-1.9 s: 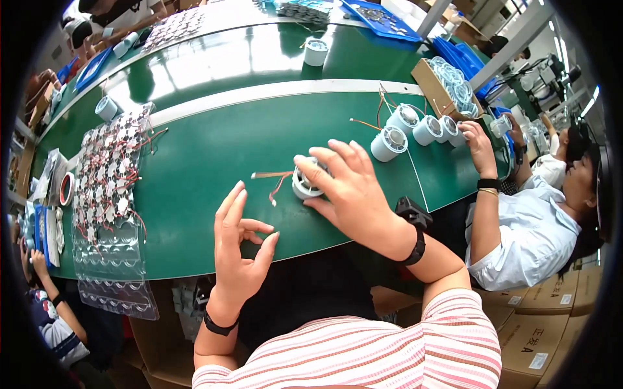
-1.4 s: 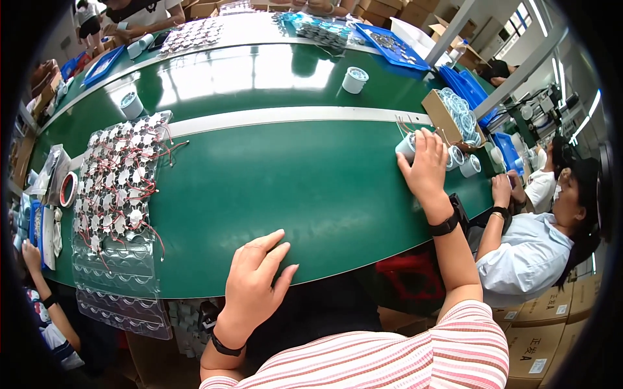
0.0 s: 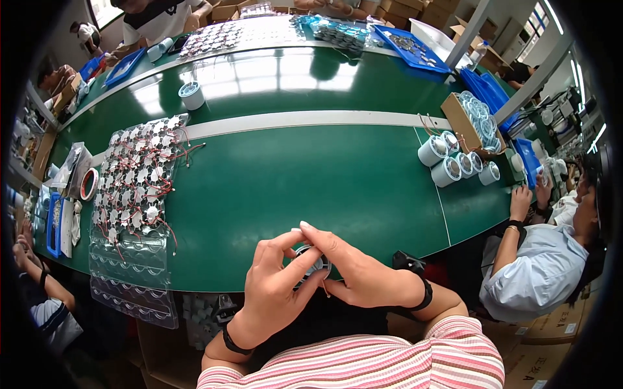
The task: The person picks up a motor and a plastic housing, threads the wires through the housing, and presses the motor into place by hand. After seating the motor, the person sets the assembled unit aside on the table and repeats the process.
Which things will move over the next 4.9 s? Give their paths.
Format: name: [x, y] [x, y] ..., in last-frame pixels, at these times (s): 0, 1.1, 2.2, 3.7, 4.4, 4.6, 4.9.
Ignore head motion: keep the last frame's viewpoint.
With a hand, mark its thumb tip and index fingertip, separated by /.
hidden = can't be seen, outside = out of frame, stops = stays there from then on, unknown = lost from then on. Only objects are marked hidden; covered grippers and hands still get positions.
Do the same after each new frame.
light blue plastic housing: [311, 264] [324, 265] [304, 234] [317, 245] [313, 244] [316, 244] [309, 246]
round metal motor with wires: hidden hidden hidden hidden hidden [124, 223] [211, 260]
left hand: [316, 271]/[318, 245] [300, 243]/[301, 241] [285, 225]/[282, 229] [204, 297]/[199, 287] [116, 237]/[112, 239] [120, 241]/[117, 241] [196, 278]/[197, 277]
right hand: [318, 285]/[301, 226] [311, 292]/[313, 232] [294, 100]/[288, 73] [313, 255]/[292, 244] [308, 255]/[285, 241] [310, 259]/[288, 241] [308, 270]/[295, 249]

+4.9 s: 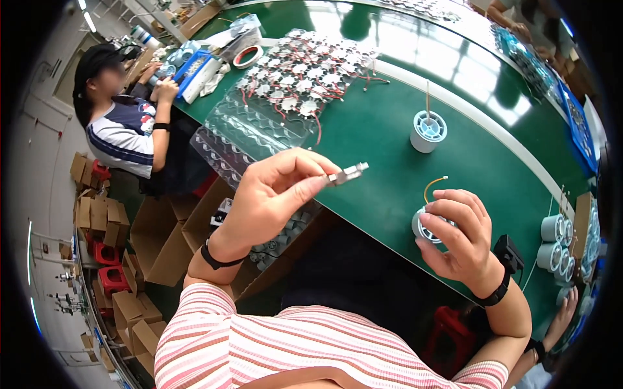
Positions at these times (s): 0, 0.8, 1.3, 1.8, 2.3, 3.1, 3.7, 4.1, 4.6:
light blue plastic housing: [429, 225] [432, 226] [432, 226] [429, 230] [429, 230] [427, 241] [499, 217] [539, 216] [539, 216]
light blue plastic housing: [427, 131] [427, 131] [427, 131] [427, 131] [427, 131] [427, 131] [427, 131] [427, 131] [403, 214]
round metal motor with wires: [349, 174] [437, 224] [446, 229] [432, 231] [431, 231] [427, 242] [505, 216] [547, 215] [547, 215]
left hand: [323, 179]/[323, 179] [410, 229]/[423, 216] [427, 211]/[431, 208] [412, 219]/[409, 218] [411, 225]/[408, 222] [411, 258]/[434, 217] [390, 213]/[400, 185] [387, 189]/[391, 181] [393, 194]/[395, 184]
right hand: [412, 243]/[421, 217] [433, 248]/[437, 209] [439, 247]/[452, 222] [429, 247]/[440, 224] [427, 246]/[438, 228] [420, 261]/[430, 236] [490, 232]/[507, 201] [436, 165]/[457, 120] [391, 233]/[396, 163]

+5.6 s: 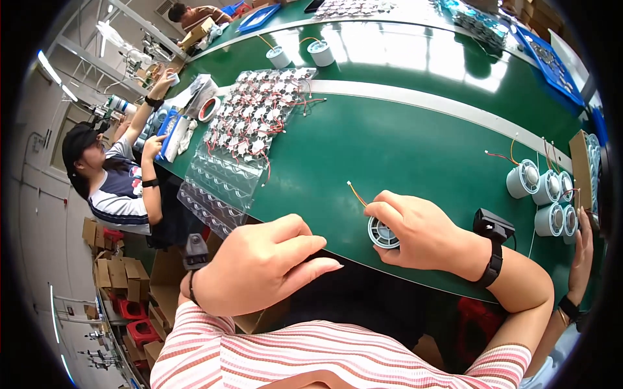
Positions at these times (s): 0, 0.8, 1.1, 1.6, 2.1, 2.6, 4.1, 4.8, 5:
light blue plastic housing: [320, 53] [320, 53] [380, 45] [393, 101] [376, 101] stops
round metal motor with wires: hidden hidden hidden hidden hidden hidden [302, 198] [369, 212] [371, 213]
left hand: [326, 250]/[319, 235] [338, 40]/[321, 42] [378, 71]/[360, 44] [386, 122]/[372, 87] [282, 94]/[274, 89] [203, 137]/[207, 134] [270, 189]/[278, 183] [342, 219]/[342, 212] [348, 223]/[347, 219]
right hand: [380, 246]/[371, 216] [363, 248]/[370, 218] [363, 243]/[369, 214] [362, 239]/[368, 210] [372, 239]/[372, 207] [376, 237]/[371, 211] [363, 248]/[361, 209] [379, 224]/[379, 197] [387, 217]/[386, 201]

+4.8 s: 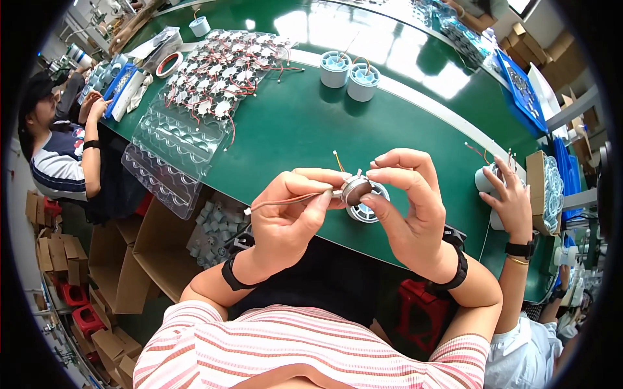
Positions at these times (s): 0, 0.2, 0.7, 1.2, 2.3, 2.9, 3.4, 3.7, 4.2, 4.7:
round metal motor with wires: [356, 191] [354, 191] [351, 187] [347, 193] [347, 188] [331, 151] [346, 165] [360, 186] [386, 199] [379, 221]
left hand: [325, 195]/[328, 188] [331, 199]/[332, 196] [332, 191]/[334, 190] [329, 197]/[332, 192] [334, 189]/[334, 182] [310, 134]/[317, 129] [321, 146]/[334, 141] [329, 168]/[343, 159] [349, 173]/[362, 168] [353, 195]/[356, 192]
right hand: [362, 203]/[371, 176] [370, 197]/[376, 181] [369, 190]/[377, 179] [366, 197]/[374, 190] [363, 197]/[373, 189] [330, 280]/[326, 276] [351, 224]/[363, 205] [358, 209]/[377, 170] [380, 217]/[390, 183] [374, 227]/[379, 205]

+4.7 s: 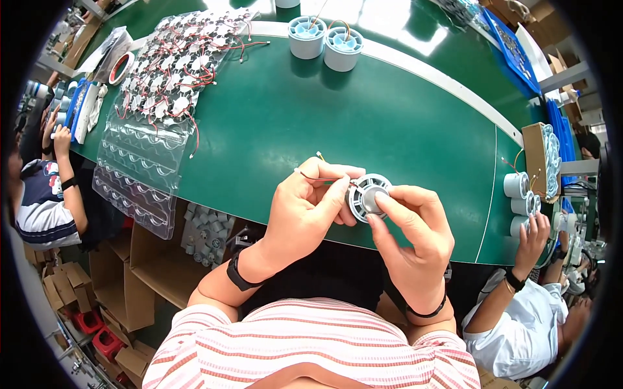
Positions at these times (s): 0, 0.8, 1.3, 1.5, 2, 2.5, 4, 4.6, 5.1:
light blue plastic housing: [369, 197] [369, 198] [366, 196] [370, 203] [481, 145] [501, 140] stops
light blue plastic housing: [287, 3] [287, 3] [287, 3] [287, 3] [287, 3] hidden [364, 232] stops
round metal motor with wires: [375, 199] [371, 200] [367, 194] [371, 206] [453, 169] [510, 139] stops
round metal motor with wires: hidden hidden hidden hidden hidden hidden [140, 123] [163, 108] [242, 212]
left hand: [346, 185]/[348, 181] [344, 193]/[343, 185] [357, 224]/[367, 167] [354, 221]/[369, 170] [312, 180]/[316, 151] unknown
right hand: [373, 219]/[378, 197] [380, 217]/[376, 199] [372, 216]/[373, 194] [358, 227]/[373, 188] [478, 147]/[487, 120] [391, 28]/[400, 4] [351, 229]/[352, 214] [354, 244]/[379, 190] [345, 264]/[369, 227]

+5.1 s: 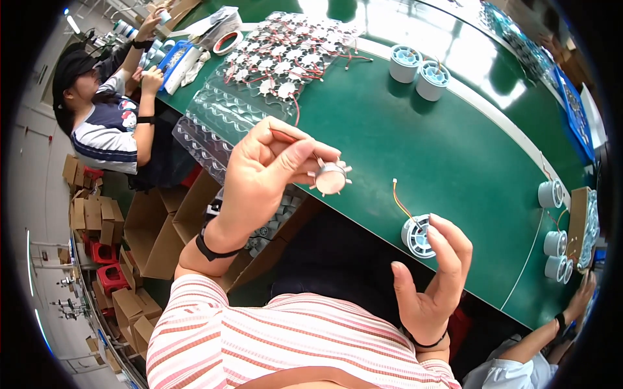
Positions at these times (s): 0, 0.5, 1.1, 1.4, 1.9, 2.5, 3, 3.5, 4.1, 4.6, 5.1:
light blue plastic housing: [432, 80] [432, 80] [432, 80] [432, 80] [432, 80] [432, 80] [432, 80] [432, 80] [432, 80] [415, 219] [392, 230]
light blue plastic housing: [421, 235] [421, 235] [421, 235] [421, 235] [421, 235] [424, 237] [421, 238] [510, 218] [532, 209] stops
round metal motor with wires: [330, 179] [404, 240] [381, 188] [407, 216] [441, 233] [428, 234] [424, 236] [519, 220] [538, 209] stops
left hand: [301, 139]/[302, 141] [378, 221]/[378, 211] [349, 151]/[356, 152] [372, 176]/[381, 178] [406, 209]/[416, 212] [401, 227]/[401, 223] [403, 231]/[400, 223] [398, 210]/[403, 185] [390, 190]/[391, 184] [396, 216]/[406, 188] [385, 206]/[397, 198]
right hand: [393, 263]/[427, 225] [402, 246]/[414, 243] [364, 297]/[364, 290] [390, 256]/[420, 237] [425, 258]/[444, 238] [428, 261]/[431, 236] [420, 263]/[423, 237] [499, 231]/[518, 203] [428, 98]/[452, 57] [403, 234]/[409, 182] [362, 222]/[429, 177]

